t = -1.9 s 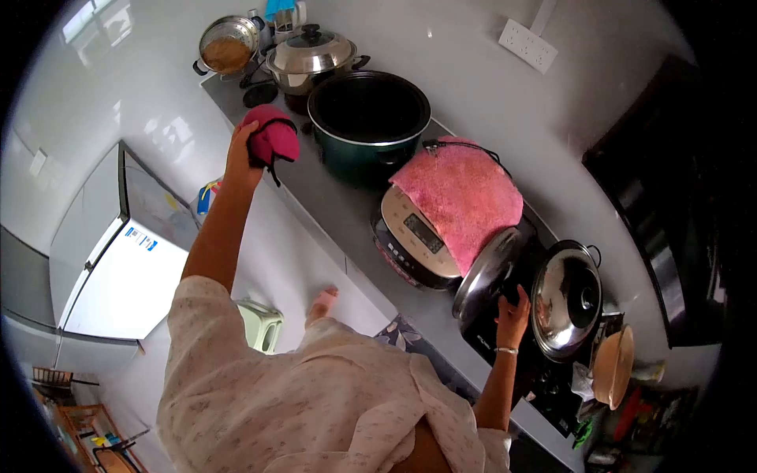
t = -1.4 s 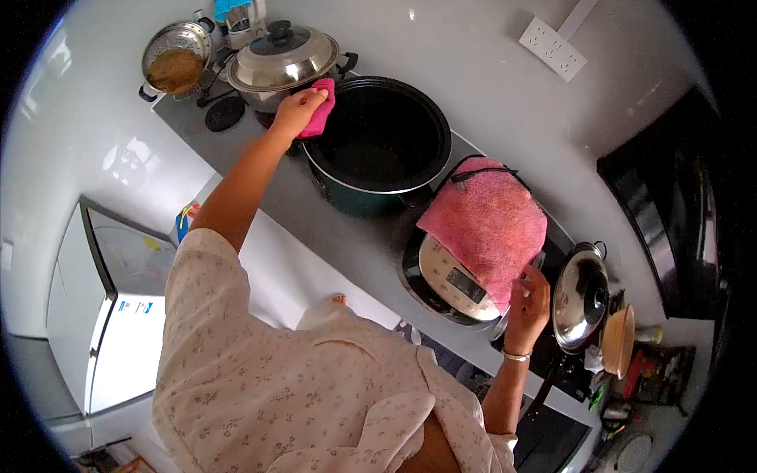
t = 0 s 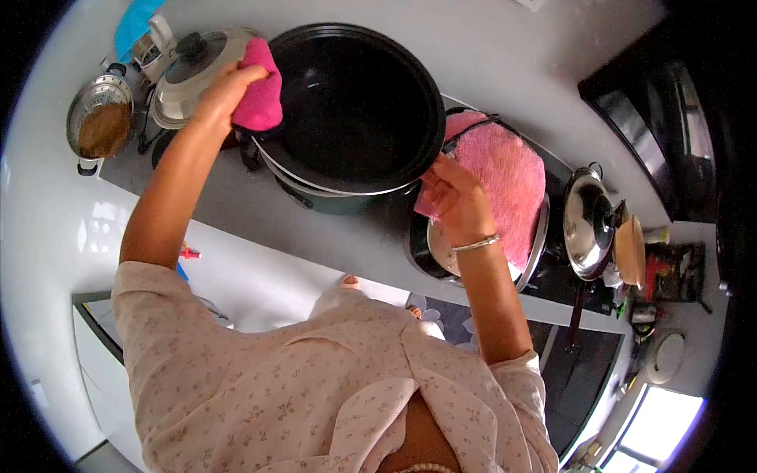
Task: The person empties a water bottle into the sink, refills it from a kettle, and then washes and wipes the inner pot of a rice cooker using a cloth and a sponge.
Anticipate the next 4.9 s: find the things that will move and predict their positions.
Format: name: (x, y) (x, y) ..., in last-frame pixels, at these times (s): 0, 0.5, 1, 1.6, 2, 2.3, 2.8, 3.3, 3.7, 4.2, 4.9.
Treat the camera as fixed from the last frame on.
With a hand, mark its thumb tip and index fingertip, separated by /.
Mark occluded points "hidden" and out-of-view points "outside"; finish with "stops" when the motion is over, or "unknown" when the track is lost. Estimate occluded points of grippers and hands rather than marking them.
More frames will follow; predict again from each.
pink cloth: (259, 90) outside (618, 331) (589, 415) (591, 433) (589, 441) (596, 441) (603, 429) (601, 426) (599, 425) (595, 452)
rice cooker inner pot: (347, 110) (490, 116) (601, 373) (563, 437) (568, 450) (570, 454) (584, 449) (595, 436) (596, 432) stops
left hand: (264, 69)/(266, 71) outside (642, 330)/(630, 320) (594, 416)/(595, 414) (594, 434)/(596, 432) (593, 441)/(594, 440) (600, 440)/(602, 437) (608, 428)/(610, 424) (606, 425)/(607, 421) (605, 423)/(604, 418) (603, 446)/(602, 448)
right hand: (441, 165)/(431, 155) (630, 285)/(611, 248) outside/(595, 461) outside outside outside outside (585, 463)/(583, 457) (592, 459)/(591, 453) (565, 457)/(561, 455) (560, 453)/(559, 453)

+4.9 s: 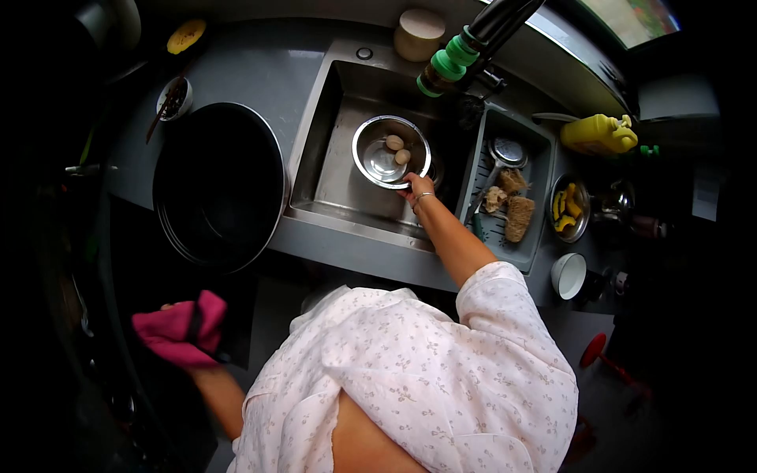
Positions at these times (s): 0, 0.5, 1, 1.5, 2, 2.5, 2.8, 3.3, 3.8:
pink cloth: (183, 329) (356, 237) (366, 230) (370, 233) (369, 238) (377, 198) (379, 188) (372, 189) (377, 204)
steel bowl with two eggs: (392, 151) (393, 154) (377, 156) (381, 145) (380, 138) (392, 119) (394, 109) (382, 115) (391, 131)
left hand: (152, 320)/(161, 309) (373, 190)/(367, 198) (358, 192)/(351, 190) (366, 190)/(334, 161) (367, 189)/(328, 154) (374, 156)/(390, 165) (373, 144)/(390, 153) (363, 145)/(381, 154) (372, 162)/(383, 169)
right hand: (405, 175)/(408, 174) (405, 189)/(406, 185) (412, 184)/(438, 154) (360, 160)/(382, 128) (361, 158)/(382, 122) (489, 84)/(508, 69) (500, 84)/(499, 75) (502, 94)/(513, 86) (432, 145)/(427, 146)

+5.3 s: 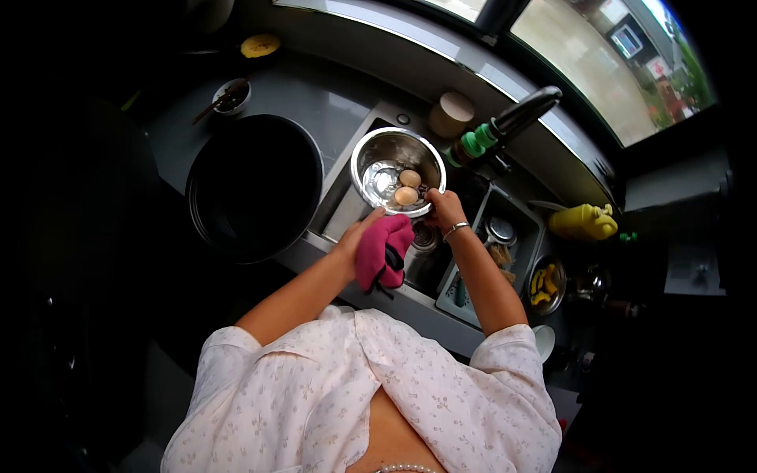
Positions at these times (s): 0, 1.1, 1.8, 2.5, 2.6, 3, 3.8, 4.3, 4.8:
pink cloth: (383, 250) (177, 221) (200, 216) (239, 172) (254, 168) (320, 172) (331, 169) (338, 209) (347, 212)
rice cooker inner pot: (254, 188) (254, 188) (257, 191) (307, 176) (323, 174) (370, 172) (404, 118) (406, 178) (403, 195)
steel bowl with two eggs: (397, 171) (342, 87) (350, 85) stops
tan loofah sponge: (499, 288) (499, 288) (499, 288) (499, 288) (499, 288) (501, 279) (495, 276) (491, 218) (499, 191)
left hand: (379, 210)/(402, 225) (161, 219)/(174, 207) (198, 200)/(196, 193) (247, 149)/(244, 139) (264, 145)/(261, 133) (331, 166)/(321, 146) (346, 177)/(332, 170) (344, 190)/(327, 172) (351, 200)/(333, 181)
right hand: (428, 194)/(425, 200) (354, 107)/(356, 121) (343, 228)/(348, 222) (437, 298)/(439, 289) (460, 300)/(468, 294) (494, 286)/(516, 281) (495, 284)/(509, 282) (494, 228)/(504, 220) (510, 195)/(510, 187)

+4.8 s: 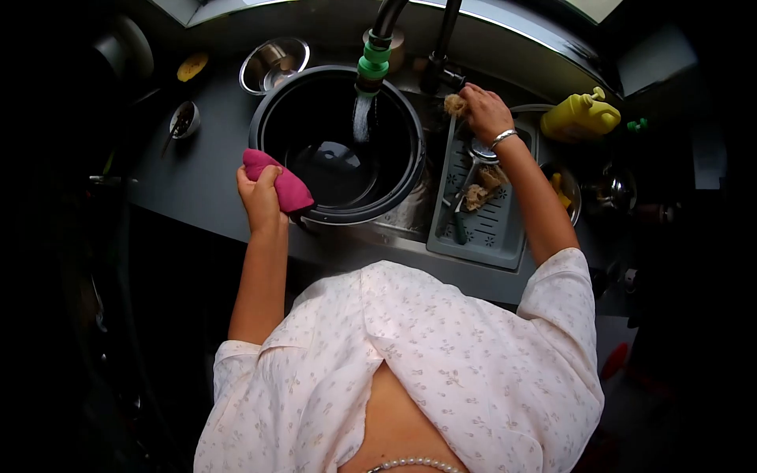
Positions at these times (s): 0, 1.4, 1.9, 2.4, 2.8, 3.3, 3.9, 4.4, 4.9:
pink cloth: (280, 181) (295, 190) (294, 192) (297, 193) (290, 197) (295, 195) (297, 197) (295, 195) (301, 192)
rice cooker inner pot: (337, 144) (341, 162) stops
tan loofah sponge: (455, 106) (364, 171) (349, 216) (334, 186) (360, 157) hidden hidden (373, 133) hidden
left hand: (277, 168)/(260, 158) (297, 184)/(286, 173) (294, 181)/(282, 167) (298, 187)/(286, 170) (292, 188)/(283, 171) (295, 186)/(286, 168) (294, 185)/(284, 173) (294, 184)/(284, 171) (299, 181)/(288, 165)
right hand: (467, 105)/(464, 97) (372, 170)/(369, 162) (358, 217)/(352, 212) (344, 186)/(335, 180) (355, 145)/(358, 135) (318, 185)/(318, 183) (319, 204)/(331, 209) (387, 128)/(384, 126) (344, 215)/(348, 212)

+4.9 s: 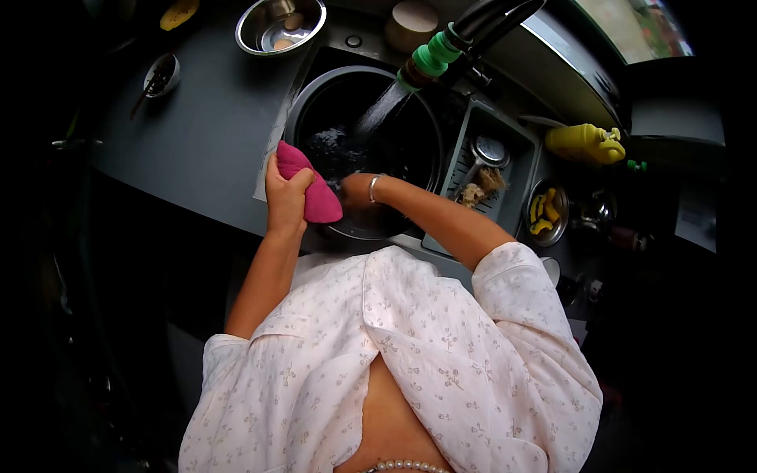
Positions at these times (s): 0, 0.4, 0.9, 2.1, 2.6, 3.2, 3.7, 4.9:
pink cloth: (311, 184) (298, 193) (297, 191) (301, 190) (307, 191) (315, 193) (308, 184) (299, 185)
tan loofah sponge: hidden hidden hidden (326, 140) (379, 80) hidden hidden (364, 205)
left hand: (310, 172)/(297, 151) (300, 179)/(288, 163) (297, 179)/(287, 157) (303, 177)/(290, 147) (308, 180)/(297, 159) (317, 181)/(307, 159) (309, 172)/(300, 153) (299, 171)/(288, 153)
right hand: (345, 205)/(347, 200) (358, 125)/(357, 122) (306, 138)/(301, 127) (346, 163)/(336, 138) (379, 87)/(381, 71) (345, 124)/(342, 106) (392, 195)/(392, 196) (381, 202)/(369, 193)

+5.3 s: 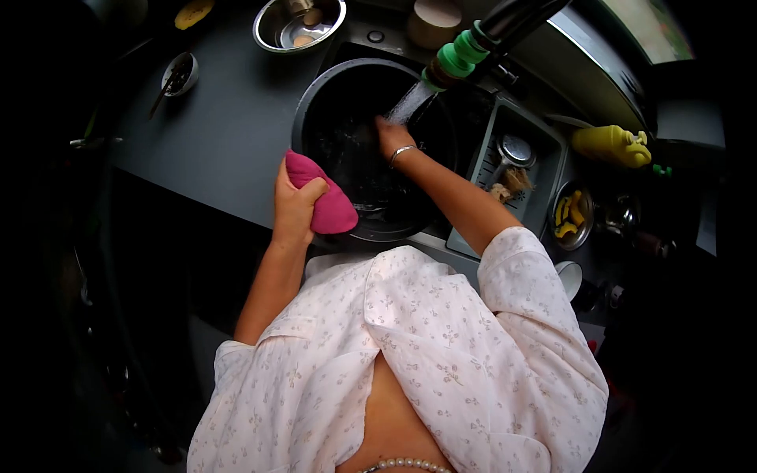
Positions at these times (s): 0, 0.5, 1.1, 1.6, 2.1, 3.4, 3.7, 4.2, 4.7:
pink cloth: (323, 194) (321, 193) (324, 179) (312, 185) (308, 190) (342, 162) (335, 163) (297, 185) (299, 196)
rice cooker inner pot: (374, 150) (379, 150) (380, 141) (366, 141) (359, 143) (387, 143) (368, 135) (323, 103) (337, 115)
tan loofah sponge: (375, 196) (362, 185) (347, 175) hidden hidden (449, 167) (458, 172) (448, 176) (457, 190)
left hand: (321, 181)/(310, 163) (325, 183)/(313, 161) (326, 168)/(314, 147) (312, 173)/(301, 154) (309, 176)/(298, 160) (343, 148)/(330, 132) (344, 164)/(331, 152) (316, 180)/(303, 188) (315, 189)/(304, 199)
right hand: (379, 137)/(375, 123) (317, 169)/(305, 159) (357, 184)/(345, 171) (313, 130)/(315, 125) (316, 141)/(314, 140) (466, 183)/(463, 167) (468, 190)/(466, 172) (460, 190)/(458, 171) (467, 205)/(462, 190)

